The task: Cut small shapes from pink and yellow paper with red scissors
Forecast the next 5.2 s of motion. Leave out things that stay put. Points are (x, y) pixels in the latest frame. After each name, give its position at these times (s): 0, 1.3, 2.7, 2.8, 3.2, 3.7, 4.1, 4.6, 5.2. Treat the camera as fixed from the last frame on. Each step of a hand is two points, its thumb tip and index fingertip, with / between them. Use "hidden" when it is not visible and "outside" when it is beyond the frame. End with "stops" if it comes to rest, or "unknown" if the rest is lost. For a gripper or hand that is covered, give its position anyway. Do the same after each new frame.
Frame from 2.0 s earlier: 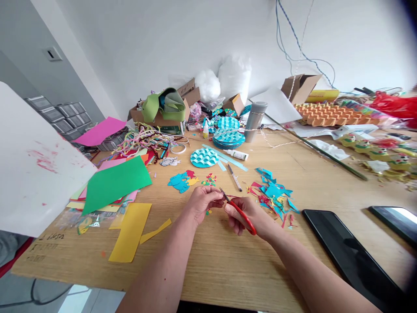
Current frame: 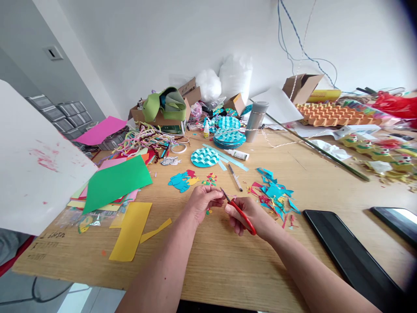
red-handled scissors: (238, 211) (239, 211) (238, 212) (238, 212) (238, 212) (242, 206) (246, 204) (246, 203) (256, 194)
small pink paper piece: hidden hidden hidden hidden hidden (224, 202) (227, 202) (230, 202) (234, 206)
left hand: (226, 194)/(223, 195) (225, 195)/(224, 195) (225, 196)/(223, 195) (224, 195)/(222, 195) (223, 195)/(222, 195) (210, 202)/(208, 203) (208, 209)/(206, 212) (226, 210)/(225, 194) (205, 179)/(201, 172)
right hand: (220, 210)/(233, 217) (220, 209)/(232, 217) (219, 210)/(232, 218) (219, 210)/(232, 218) (220, 210)/(232, 218) (223, 204)/(236, 216) (227, 200)/(236, 211) (228, 200)/(237, 212) (239, 190)/(249, 189)

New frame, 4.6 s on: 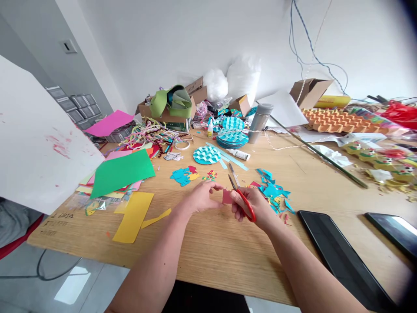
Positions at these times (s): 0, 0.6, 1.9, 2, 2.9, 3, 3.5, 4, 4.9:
red-handled scissors: (242, 197) (253, 191) (252, 192) (250, 193) (253, 191) (249, 193) (237, 198) (249, 191) (251, 192)
small pink paper piece: (228, 197) (232, 201) (235, 191) (230, 193) (221, 182) (222, 182) (219, 192) (221, 194) (224, 198)
left hand: (223, 204)/(224, 190) (205, 174)/(202, 167) (214, 176)/(212, 175) (226, 184)/(221, 183) (227, 188)/(222, 187) (228, 188)/(223, 187) (224, 183)/(223, 194) (231, 190)/(228, 190) (231, 193)/(226, 193)
right hand: (225, 193)/(233, 206) (237, 186)/(247, 186) (241, 187)/(244, 186) (236, 188)/(240, 188) (232, 190)/(240, 185) (228, 191)/(238, 188) (238, 197)/(231, 194) (230, 190)/(238, 187) (231, 187)/(237, 189)

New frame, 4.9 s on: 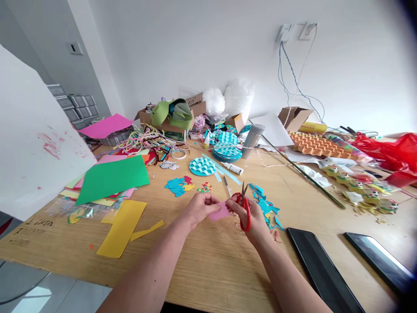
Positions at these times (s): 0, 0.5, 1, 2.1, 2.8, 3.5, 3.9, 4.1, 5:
red-handled scissors: (245, 207) (245, 206) (246, 206) (231, 218) stops
small pink paper piece: (220, 211) (219, 200) (219, 198) (210, 200) (211, 208) stops
left hand: (226, 207)/(221, 206) (215, 198)/(222, 199) (211, 188)/(211, 181) (219, 196)/(215, 195) (220, 199)/(216, 200) stops
right hand: (227, 201)/(231, 203) (228, 200)/(228, 205) (227, 203)/(233, 202) (214, 216)/(222, 222) (213, 215)/(220, 224) stops

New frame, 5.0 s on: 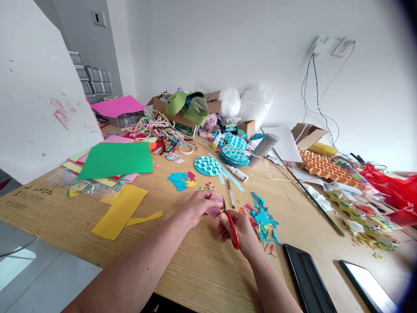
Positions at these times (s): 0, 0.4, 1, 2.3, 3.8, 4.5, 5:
small pink paper piece: (214, 206) (213, 205) (212, 205) (212, 197) (214, 193) stops

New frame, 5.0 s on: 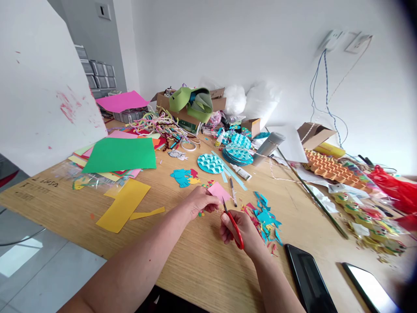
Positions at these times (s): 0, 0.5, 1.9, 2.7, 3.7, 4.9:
small pink paper piece: (219, 191) (221, 191) (226, 194) (226, 193) (232, 196) (234, 199)

